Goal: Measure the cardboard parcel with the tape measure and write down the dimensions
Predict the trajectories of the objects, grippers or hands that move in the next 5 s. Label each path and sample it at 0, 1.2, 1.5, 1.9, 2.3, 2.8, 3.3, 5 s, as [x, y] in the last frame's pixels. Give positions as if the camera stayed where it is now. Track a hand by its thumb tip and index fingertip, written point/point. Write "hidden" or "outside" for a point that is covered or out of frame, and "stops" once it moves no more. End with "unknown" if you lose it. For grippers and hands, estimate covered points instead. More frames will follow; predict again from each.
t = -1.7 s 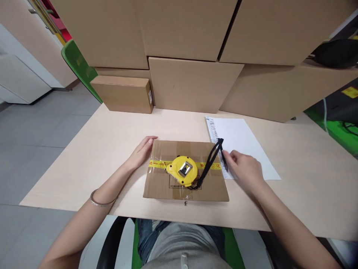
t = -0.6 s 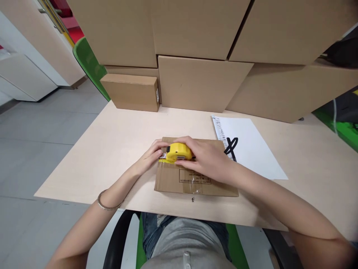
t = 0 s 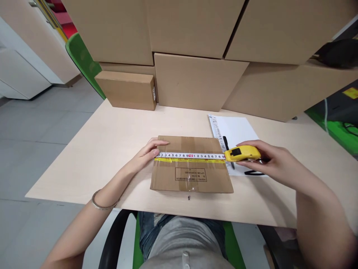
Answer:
yellow tape measure: [243, 153] [220, 175] [221, 184] [213, 128] [208, 124] [232, 183] [248, 159] hidden
cardboard parcel with yellow tape: [191, 164] [191, 164] [191, 164] [191, 164] [191, 164] [191, 164] [189, 161] [199, 165]
left hand: [159, 149]/[167, 144] [214, 218]/[214, 179] [210, 219]/[207, 191] [212, 219]/[220, 191] [213, 220]/[219, 189] [188, 194]/[189, 175] [153, 140]/[163, 132] [160, 188]/[160, 156]
right hand: [241, 163]/[237, 151] [227, 180]/[214, 180] [229, 186]/[215, 190] [219, 132]/[205, 130] [214, 126]/[200, 124] [246, 190]/[228, 183] [249, 167]/[242, 160] unknown

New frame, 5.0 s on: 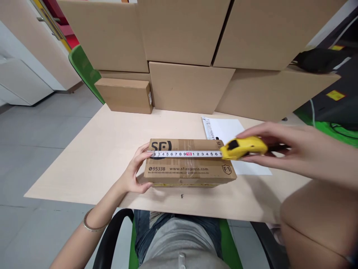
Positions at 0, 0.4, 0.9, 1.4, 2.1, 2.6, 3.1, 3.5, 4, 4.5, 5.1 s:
yellow tape measure: hidden [152, 149] [177, 160] [179, 157] stops
cardboard parcel with yellow tape: [189, 162] [186, 169] [182, 159] stops
black pen: [218, 138] [218, 138] [218, 138] [221, 152] [241, 156] [236, 156] stops
left hand: [154, 185]/[152, 154] [154, 186]/[141, 143] [155, 140]/[163, 140] [155, 139]/[167, 143] [155, 139]/[167, 142] [155, 139]/[166, 142] [155, 138]/[166, 140] stops

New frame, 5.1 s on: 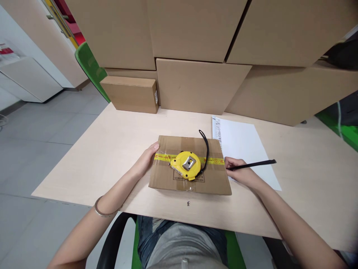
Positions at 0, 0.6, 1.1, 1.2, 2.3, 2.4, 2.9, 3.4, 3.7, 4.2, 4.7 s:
yellow tape measure: [187, 164] [187, 164] [187, 164] [187, 164] [187, 164] [187, 164] [182, 164] [161, 146] [185, 146] [242, 150] [176, 143]
black pen: [252, 164] [252, 164] [250, 162] [251, 163] [227, 153] stops
left hand: [162, 142]/[172, 142] [162, 142]/[172, 143] [161, 142]/[172, 142] [161, 142]/[172, 142] [159, 143]/[168, 139] [159, 143]/[162, 134] [160, 144]/[167, 137] [149, 138]/[166, 140] [159, 145]/[166, 140] [159, 145]/[167, 140] [153, 144]/[166, 140]
right hand: [219, 169]/[229, 171] [220, 170]/[229, 171] [220, 169]/[228, 171] [220, 169]/[229, 171] [225, 160]/[240, 171] [230, 156]/[241, 165] [174, 176]/[182, 158] [158, 153]/[155, 139] [183, 155]/[180, 144] [237, 160]/[235, 149] [174, 151]/[174, 145]

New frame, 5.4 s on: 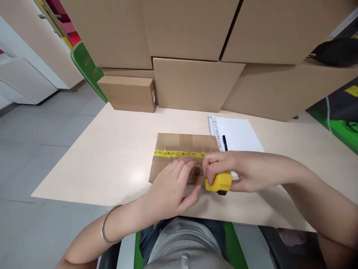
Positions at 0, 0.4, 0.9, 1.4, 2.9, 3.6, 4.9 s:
yellow tape measure: [219, 182] [210, 142] [202, 122] [213, 178] [194, 145] [233, 146] [191, 165]
cardboard parcel with yellow tape: [186, 157] [186, 157] [186, 157] [186, 157] [197, 163] [198, 160] [189, 164]
left hand: [201, 189]/[202, 168] [203, 204]/[216, 183] [206, 208]/[216, 183] [184, 192]/[191, 173] [163, 185]/[160, 148] [162, 184]/[154, 143] [161, 139]/[166, 142]
right hand: [224, 185]/[216, 190] [216, 144]/[206, 148] [207, 127]/[198, 126] [223, 178]/[207, 178] [190, 156]/[188, 145] [227, 158]/[232, 149] [227, 144]/[236, 155]

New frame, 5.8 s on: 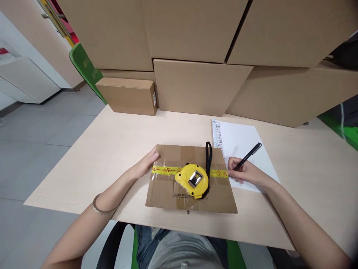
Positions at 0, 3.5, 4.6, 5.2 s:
yellow tape measure: [193, 180] [193, 180] [192, 176] [163, 161]
black pen: [246, 158] [249, 162] [231, 152] [231, 152]
left hand: [158, 152]/[170, 147] [158, 154]/[169, 147] [157, 151]/[170, 150] [146, 151]/[169, 148]
right hand: [223, 171]/[234, 171] [223, 179]/[231, 177] [190, 193]/[188, 161] [163, 170]/[153, 151]

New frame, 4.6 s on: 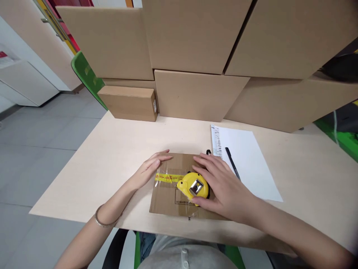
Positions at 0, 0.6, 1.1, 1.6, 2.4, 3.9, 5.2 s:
yellow tape measure: [194, 186] [168, 170] [175, 172] [201, 180] [196, 172] [206, 143] [296, 198]
cardboard parcel with yellow tape: [190, 185] [190, 185] [190, 185] [190, 185] [190, 185] [190, 185] [194, 172]
left hand: [160, 160]/[172, 158] [149, 161]/[171, 157] [148, 158]/[170, 158] [161, 171]/[171, 159] [161, 170]/[171, 159] [202, 251]/[217, 220] [156, 188]/[154, 149]
right hand: [192, 202]/[189, 170] [166, 180]/[156, 162] [173, 184]/[165, 163] [206, 187]/[193, 171] [197, 183]/[189, 168] [211, 144]/[200, 144] [297, 205]/[277, 181]

